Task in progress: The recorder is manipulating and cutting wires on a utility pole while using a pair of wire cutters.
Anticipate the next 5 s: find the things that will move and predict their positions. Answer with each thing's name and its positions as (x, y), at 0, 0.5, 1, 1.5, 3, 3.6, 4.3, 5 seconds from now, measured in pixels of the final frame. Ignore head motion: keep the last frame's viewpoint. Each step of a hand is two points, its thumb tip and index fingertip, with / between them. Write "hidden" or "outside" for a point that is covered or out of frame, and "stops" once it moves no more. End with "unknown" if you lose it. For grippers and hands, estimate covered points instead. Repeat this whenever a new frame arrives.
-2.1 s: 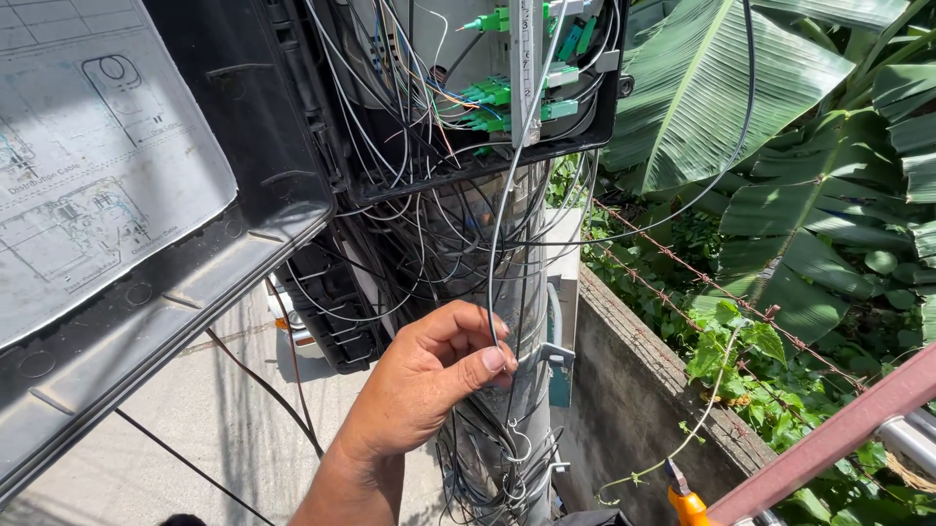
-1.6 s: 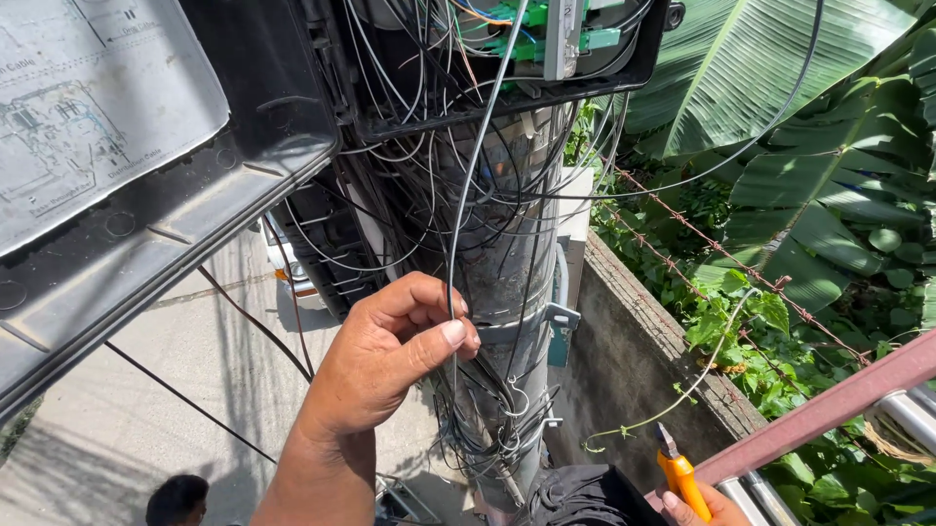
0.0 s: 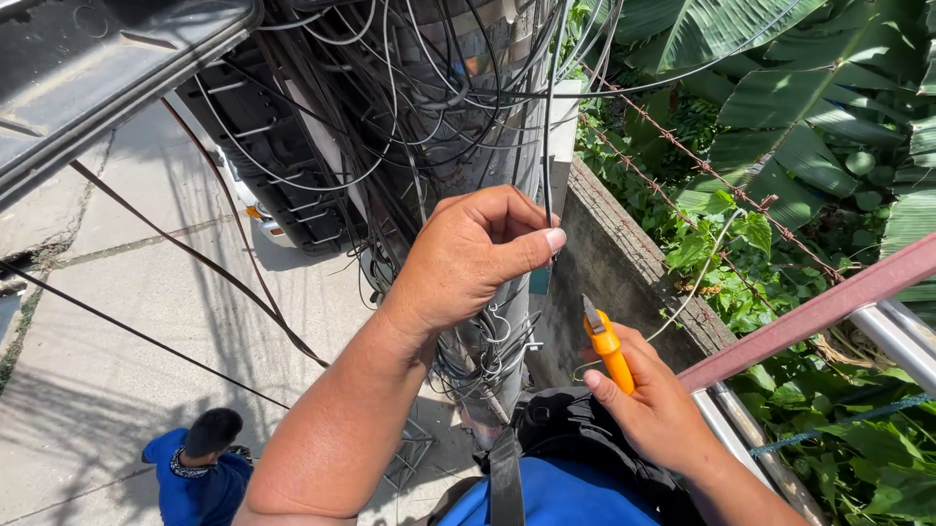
orange-handled wire cutters: (605, 340) (581, 315) (574, 314) (575, 317) (578, 336) (579, 338) (584, 336) (619, 288)
thin black cable: (547, 161) (526, 169) (521, 177) (525, 184) (539, 204) (532, 207) (547, 217) (501, 166)
left hand: (558, 241)/(553, 236) (556, 237)/(545, 237) (549, 244)/(533, 245) (550, 250)/(537, 249) (554, 265)/(555, 248) (553, 267)/(554, 252) (541, 262)/(524, 207) (525, 253)/(542, 247)
right hand: (589, 376)/(586, 352) (573, 364)/(558, 326) (564, 360)/(549, 325) (569, 361)/(549, 314) (582, 399)/(567, 387) (576, 395)/(573, 389) (579, 390)/(577, 383) (612, 336)/(599, 293)

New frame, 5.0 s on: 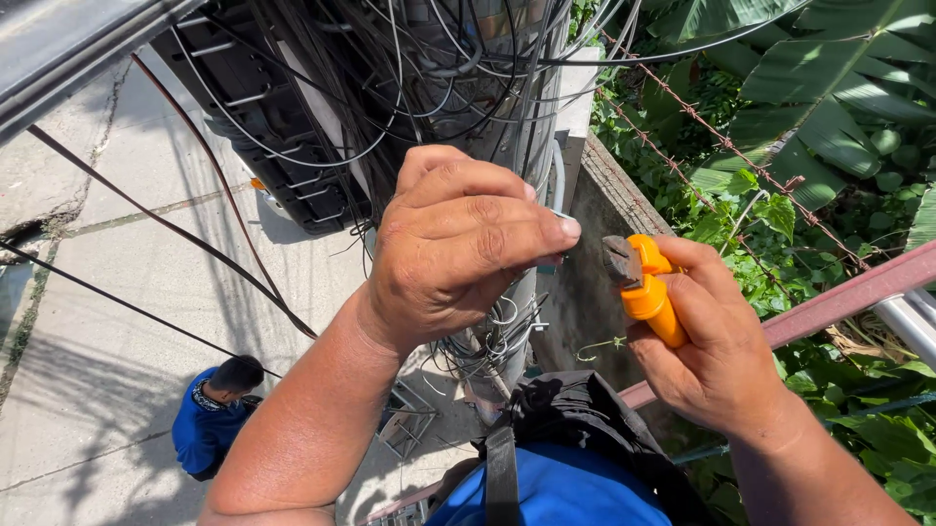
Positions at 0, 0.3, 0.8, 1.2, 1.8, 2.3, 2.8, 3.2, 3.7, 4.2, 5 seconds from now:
orange-handled wire cutters: (646, 282) (638, 262) (636, 257) (639, 260) (631, 276) (610, 294) (590, 301) (596, 295) (634, 291) (625, 305) (617, 288)
thin black cable: (529, 146) (528, 131) (529, 133) (543, 138) (546, 149) (571, 153) (604, 179) (625, 184) (603, 177) (614, 166) (551, 166)
left hand: (551, 243)/(571, 238) (561, 247)/(562, 221) (567, 246)/(574, 216) (564, 251)/(575, 227) (553, 248)/(572, 231) (571, 237)/(575, 229) (554, 234)/(549, 234) (522, 213)/(517, 199) (571, 219)/(575, 199) (604, 247)/(598, 242) (455, 194)/(455, 185)
right hand: (636, 333)/(624, 286) (634, 312)/(637, 263) (635, 302)/(645, 253) (640, 307)/(646, 260) (629, 333)/(630, 286) (603, 346)/(591, 309) (578, 349)/(560, 310) (577, 350)/(570, 337) (609, 340)/(598, 313) (600, 360)/(591, 342) (597, 343)/(588, 317)

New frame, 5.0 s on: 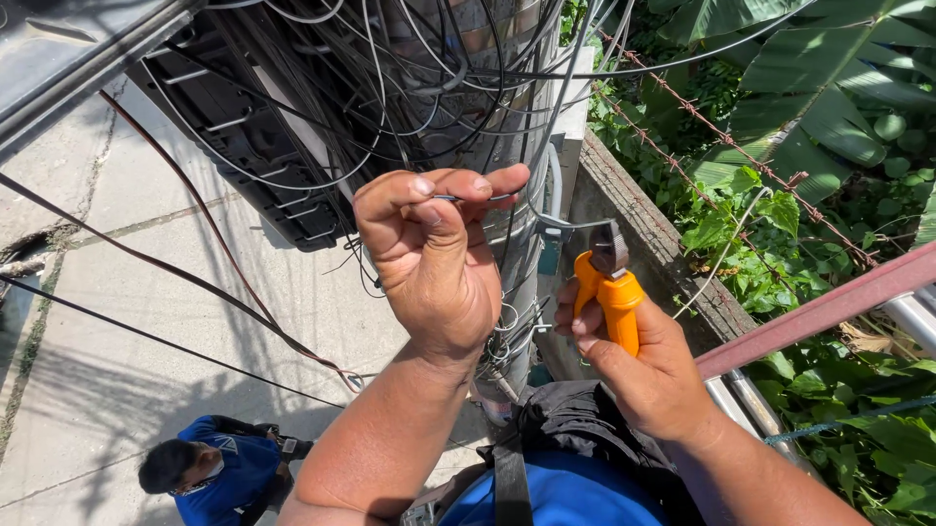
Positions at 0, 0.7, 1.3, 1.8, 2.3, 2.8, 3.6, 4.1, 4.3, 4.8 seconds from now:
orange-handled wire cutters: (610, 286) (596, 157) (618, 158) (629, 158) (622, 145) (613, 134) (608, 136) (616, 152) (627, 154) (655, 159)
thin black cable: (535, 164) (570, 174) (579, 173) (589, 169) (581, 161) (587, 168) (588, 169) (591, 165) (581, 164) (612, 163)
left hand: (432, 199)/(432, 189) (506, 249)/(488, 231) (522, 226)/(439, 159) (537, 218)/(449, 140) (545, 215)/(462, 131) (551, 222)/(483, 153) (537, 205)/(476, 129) (555, 213)/(570, 139) (538, 207)/(567, 159) (568, 204)/(569, 181)
right hand: (590, 343)/(581, 317) (574, 229)/(551, 213) (570, 217)/(567, 198) (581, 212)/(578, 198) (574, 199)/(569, 176) (572, 201)/(570, 188) (573, 203)/(565, 169) (584, 215)/(581, 204) (589, 213)/(588, 193) (608, 211)/(608, 186)

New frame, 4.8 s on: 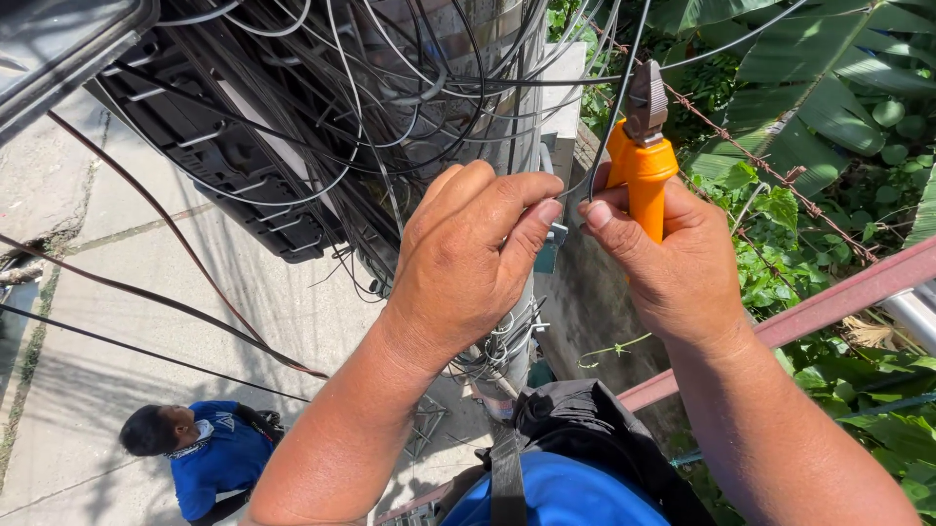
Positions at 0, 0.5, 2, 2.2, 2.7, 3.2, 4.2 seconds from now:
orange-handled wire cutters: (642, 158) (627, 179) (688, 162) (681, 162) (681, 159) (705, 141) (662, 161)
thin black cable: (597, 164) (578, 175) (581, 187) (570, 184) (565, 173) (556, 175) (556, 172)
left hand: (551, 208)/(552, 185) (533, 212)/(561, 182) (563, 230)/(570, 208) (560, 222)/(563, 208) (565, 204)/(571, 196) (561, 211)/(559, 207) (563, 208)/(558, 211)
right hand: (595, 213)/(596, 186) (586, 233)/(582, 219) (655, 232)/(639, 230) (650, 232)/(635, 238) (650, 226)/(634, 227) (661, 215)/(647, 208) (590, 240)/(602, 189)

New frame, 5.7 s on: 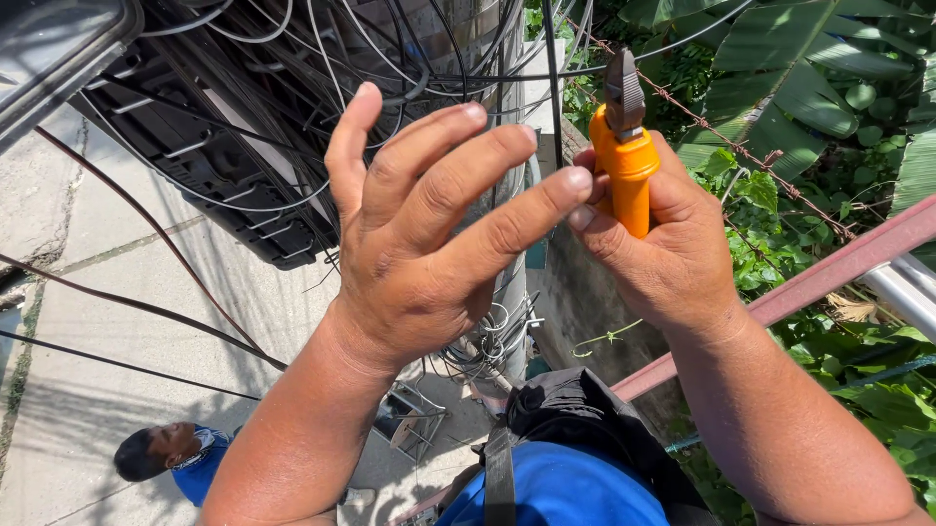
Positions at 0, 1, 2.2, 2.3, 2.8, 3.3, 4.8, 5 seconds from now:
orange-handled wire cutters: (626, 150) (616, 139) (599, 198) (619, 199) (575, 283) (698, 134) (562, 267) (563, 267)
thin black cable: (559, 146) outside (491, 122) (489, 147) (503, 209) (498, 203) (533, 229) (537, 233)
left hand: (533, 214)/(558, 177) (493, 43)/(489, 4) (473, 95)/(465, 85) (470, 110)/(476, 113) (493, 182)/(503, 179) (484, 163)/(490, 172) (512, 200)/(526, 196) (512, 206)/(528, 203)
right hand: (576, 218)/(584, 188) (585, 212)/(577, 140) (630, 247)/(585, 185) (642, 258)/(595, 198) (570, 290)/(547, 289) (614, 266)/(622, 177) (556, 310)/(532, 274) (563, 311)/(537, 279)

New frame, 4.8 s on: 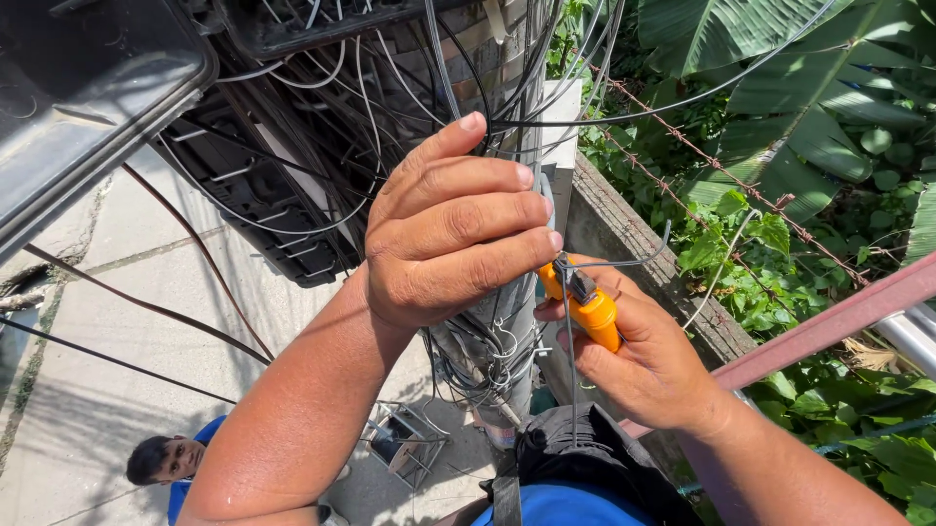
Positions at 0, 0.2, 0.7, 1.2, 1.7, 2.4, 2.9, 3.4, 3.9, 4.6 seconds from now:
orange-handled wire cutters: (582, 301) (583, 301) (590, 294) (590, 294) (593, 301) (597, 248) (578, 300) (587, 290) (693, 196) (638, 210)
thin black cable: (563, 267) (567, 271) (576, 268) (575, 269) (575, 270) (550, 220) (554, 188) (572, 222) (563, 252) (572, 277)
left hand: (544, 240)/(558, 237) (543, 245)/(560, 243) (533, 245)/(554, 245) (530, 254)/(551, 249) (536, 250)/(554, 246) (509, 218)/(540, 185) (515, 197)/(535, 167) (531, 221)/(554, 196) (538, 245)/(554, 223) (547, 253)/(567, 248)
right hand: (575, 342)/(553, 306) (581, 344)/(558, 311) (589, 340)/(559, 286) (573, 333)/(567, 308) (582, 330)/(569, 312) (603, 291)/(568, 277) (584, 379)/(555, 347) (584, 351)/(552, 290) (627, 271)/(619, 253) (589, 286)/(581, 272)

